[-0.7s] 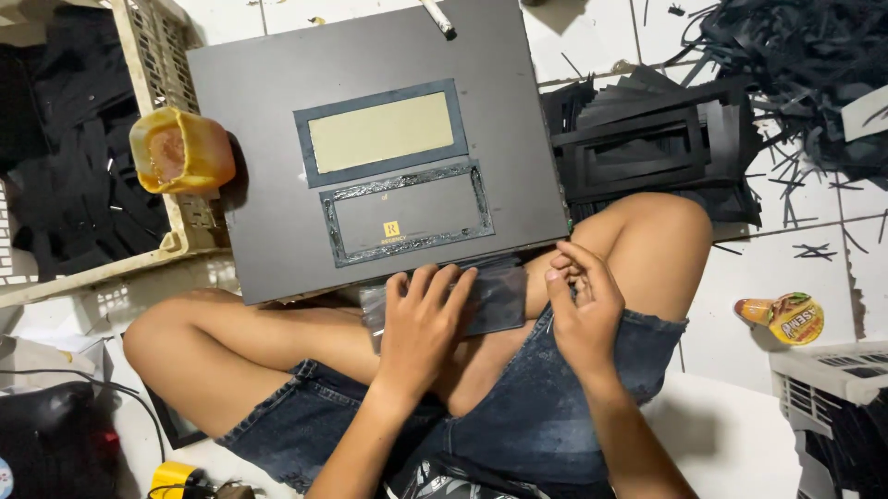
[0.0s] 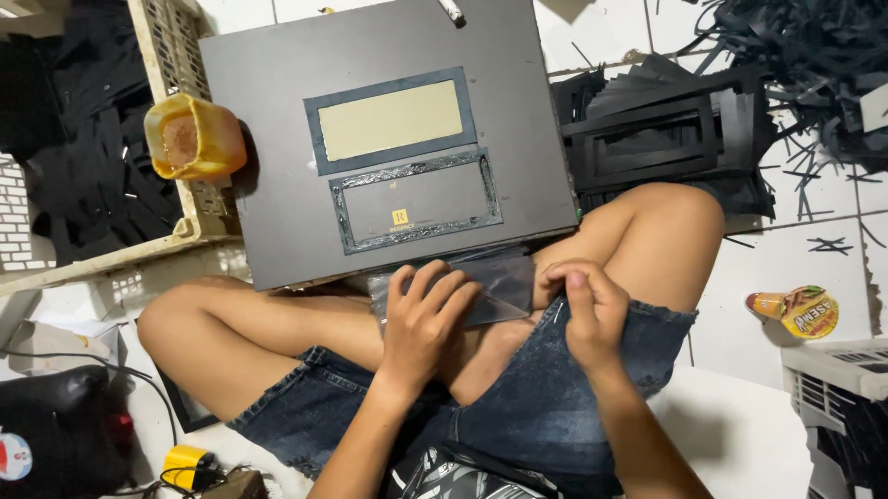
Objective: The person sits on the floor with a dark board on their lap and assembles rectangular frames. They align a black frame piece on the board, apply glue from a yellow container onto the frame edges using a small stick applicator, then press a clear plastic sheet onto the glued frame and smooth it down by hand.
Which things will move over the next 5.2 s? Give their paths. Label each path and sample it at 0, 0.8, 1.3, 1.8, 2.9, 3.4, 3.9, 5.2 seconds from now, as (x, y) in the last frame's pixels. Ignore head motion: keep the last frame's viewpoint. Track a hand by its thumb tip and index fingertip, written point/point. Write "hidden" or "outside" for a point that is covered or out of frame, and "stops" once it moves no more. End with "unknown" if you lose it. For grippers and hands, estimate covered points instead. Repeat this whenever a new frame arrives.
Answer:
clear plastic sheet: (455, 291) (434, 306) (432, 304) (432, 293) (418, 208) stops
left hand: (469, 290)/(480, 283) (417, 373)/(416, 365) (349, 341)/(354, 305) (350, 327)/(347, 305) (336, 231)/(338, 231) (340, 224)/(341, 230) stops
right hand: (572, 269)/(545, 277) (447, 394)/(456, 341) (491, 353)/(521, 270) (522, 277)/(515, 265) (497, 182)/(504, 150) (501, 185)/(515, 175) stops

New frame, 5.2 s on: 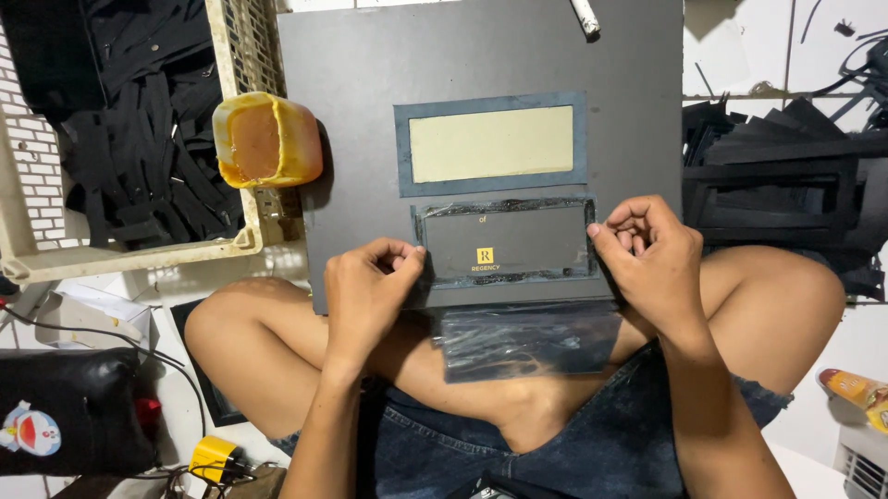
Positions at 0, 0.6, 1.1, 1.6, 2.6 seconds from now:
glue-coated black frame: (505, 243) (504, 242) (505, 243) (505, 246) (488, 251)
right hand: (596, 231)/(613, 225) (600, 229)/(618, 222) (608, 229)/(632, 226) (608, 233)/(641, 237) (561, 247)/(598, 243)

